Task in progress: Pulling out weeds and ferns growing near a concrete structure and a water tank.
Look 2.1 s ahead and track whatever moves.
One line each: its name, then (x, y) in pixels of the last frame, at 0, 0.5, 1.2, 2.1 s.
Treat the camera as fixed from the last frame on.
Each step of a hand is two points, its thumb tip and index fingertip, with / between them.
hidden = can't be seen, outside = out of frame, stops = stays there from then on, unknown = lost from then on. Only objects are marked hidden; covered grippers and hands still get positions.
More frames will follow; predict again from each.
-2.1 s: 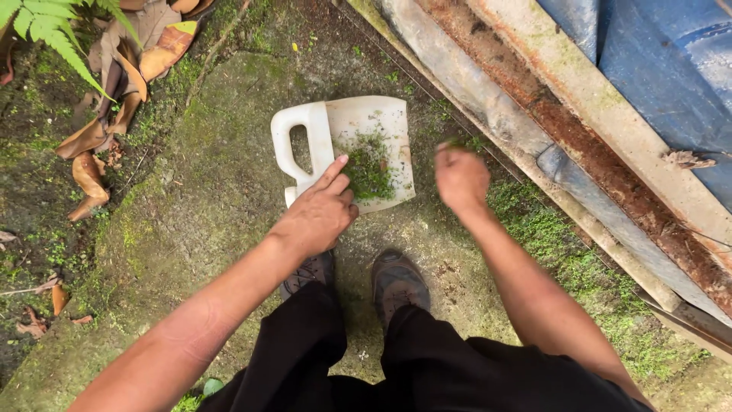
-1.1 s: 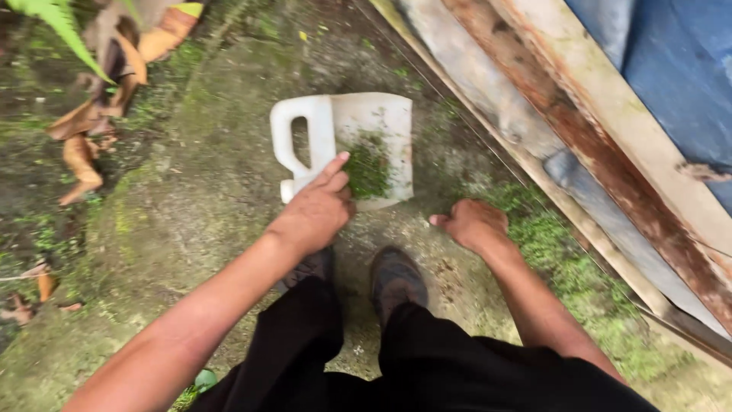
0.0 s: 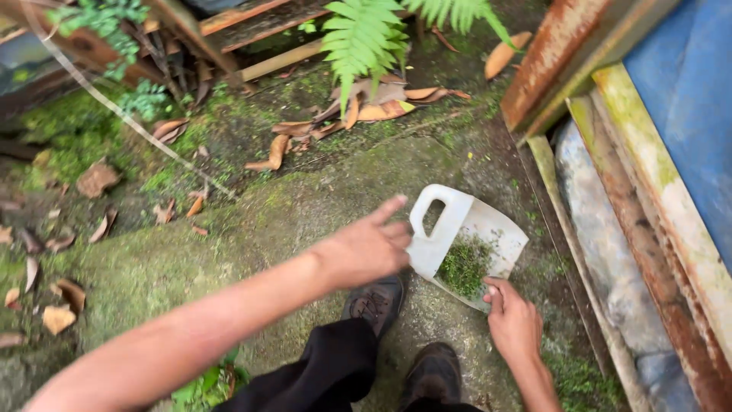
white plastic jug scoop: (463, 246) (441, 255) stops
left hand: (380, 259)/(386, 260) (262, 145)/(268, 133) (406, 117)/(415, 113) (397, 128)/(405, 115)
right hand: (489, 289)/(487, 280) (498, 274)/(494, 249) (280, 54)/(286, 17) (313, 58)/(314, 35)

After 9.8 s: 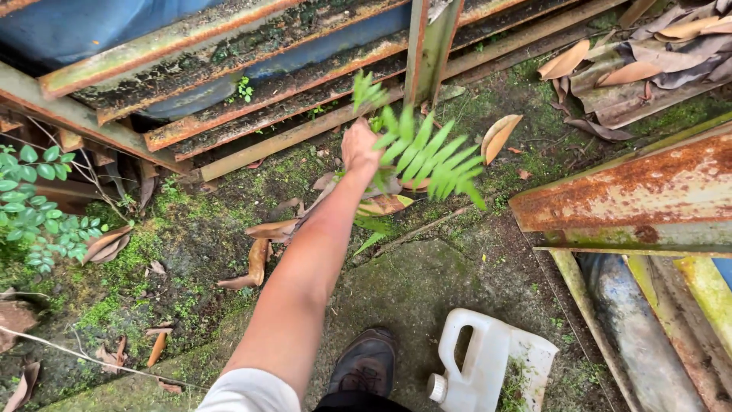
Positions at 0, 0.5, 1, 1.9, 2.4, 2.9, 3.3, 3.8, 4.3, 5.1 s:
bunch of green ferns with roots: (409, 154) (372, 225) (391, 212) (428, 217) outside outside outside outside outside outside
left hand: (378, 135)/(369, 133) (338, 199)/(347, 201) (372, 179)/(391, 178) (425, 188)/(445, 194) (478, 287)/(486, 294) (477, 265)/(491, 259) (519, 344)/(540, 329) (561, 375)/(586, 366) (500, 312)/(514, 307) (527, 340)/(546, 346)

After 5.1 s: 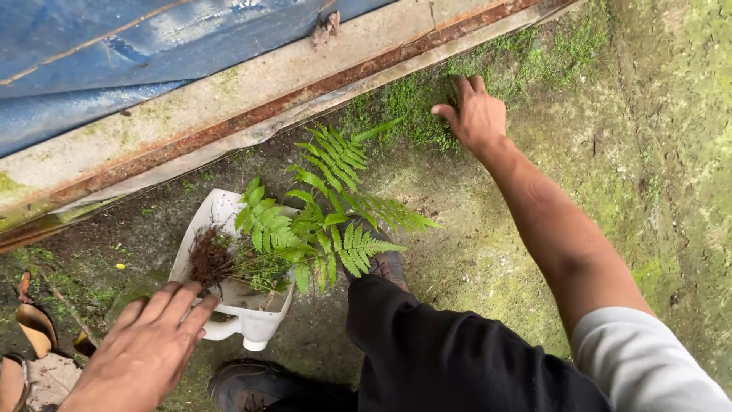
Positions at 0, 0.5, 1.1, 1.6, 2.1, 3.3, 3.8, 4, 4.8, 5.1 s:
white plastic jug scoop: (234, 269) (234, 269) (234, 269) (234, 269) (234, 269) (234, 269) (234, 269) (234, 269) (265, 234) (347, 183)
bunch of green ferns with roots: (307, 217) (307, 217) (307, 217) (307, 217) (307, 217) (307, 217) (307, 217) (307, 217) (335, 235) (426, 188)
left hand: (186, 338)/(208, 293) (203, 344)/(223, 292) (209, 337)/(230, 290) (204, 340)/(227, 293) (202, 330)/(229, 286) (203, 338)/(231, 292) (200, 337)/(226, 292) (201, 333)/(226, 280) (219, 306)/(244, 271) (302, 232)/(331, 204)
right hand: (434, 107)/(449, 94) (432, 120)/(429, 123) (406, 99)/(411, 95) (434, 142)/(457, 123) (436, 134)/(442, 122) (400, 139)/(398, 145) (379, 128)/(373, 123) (343, 163)/(332, 167) (311, 285)/(294, 265) (390, 247)/(377, 230)

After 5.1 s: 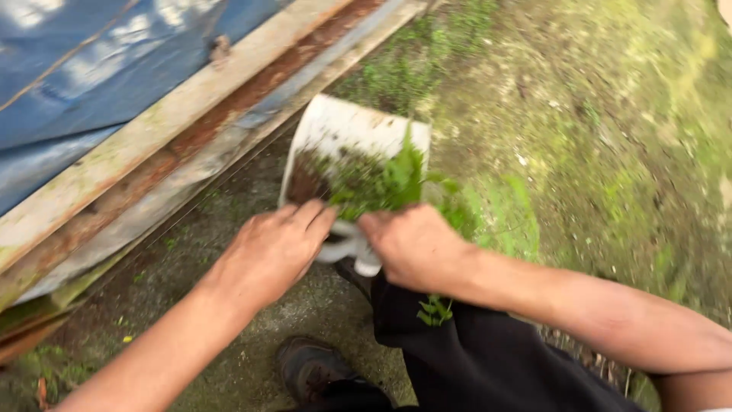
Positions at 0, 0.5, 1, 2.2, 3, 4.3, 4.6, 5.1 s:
white plastic jug scoop: (357, 183) (509, 137) (551, 107) stops
bunch of green ferns with roots: (403, 189) (597, 116) (616, 90) stops
handful of small green weeds: hidden hidden hidden outside outside (474, 25) (608, 2) (523, 119)
left hand: (300, 239)/(327, 210) (360, 207)/(371, 199) (480, 219)/(521, 181) (476, 213)/(491, 167) (462, 206)/(472, 161) (465, 190)/(481, 142) (479, 185)/(503, 134) (471, 190)/(483, 148)
right hand: (391, 247)/(376, 231) (538, 164)/(526, 151) (548, 82)/(551, 69) outside outside (483, 35)/(487, 40) (616, 15)/(613, 13) (537, 52)/(539, 53)

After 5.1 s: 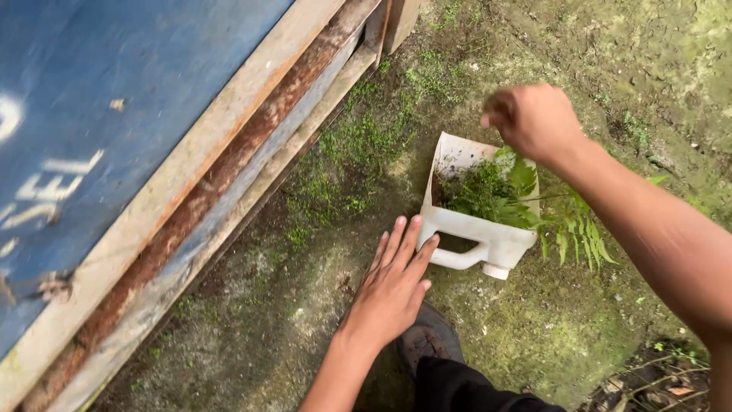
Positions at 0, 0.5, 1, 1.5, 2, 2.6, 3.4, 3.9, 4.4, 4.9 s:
left hand: (427, 281)/(434, 235) (412, 279)/(416, 237) (411, 281)/(417, 241) (401, 281)/(407, 244) (397, 278)/(408, 241) (392, 269)/(406, 232) (451, 251)/(459, 204) (427, 243)/(428, 209) (414, 247)/(414, 218) (414, 249)/(416, 218)
right hand: (484, 116)/(488, 114) (453, 78)/(481, 46) (465, 81)/(451, 82) (474, 61)/(475, 57) (452, 94)/(454, 98) (414, 131)/(415, 133) (506, 170)/(498, 169) (389, 75)/(398, 57) (406, 113)/(407, 115) (348, 125)/(382, 127)

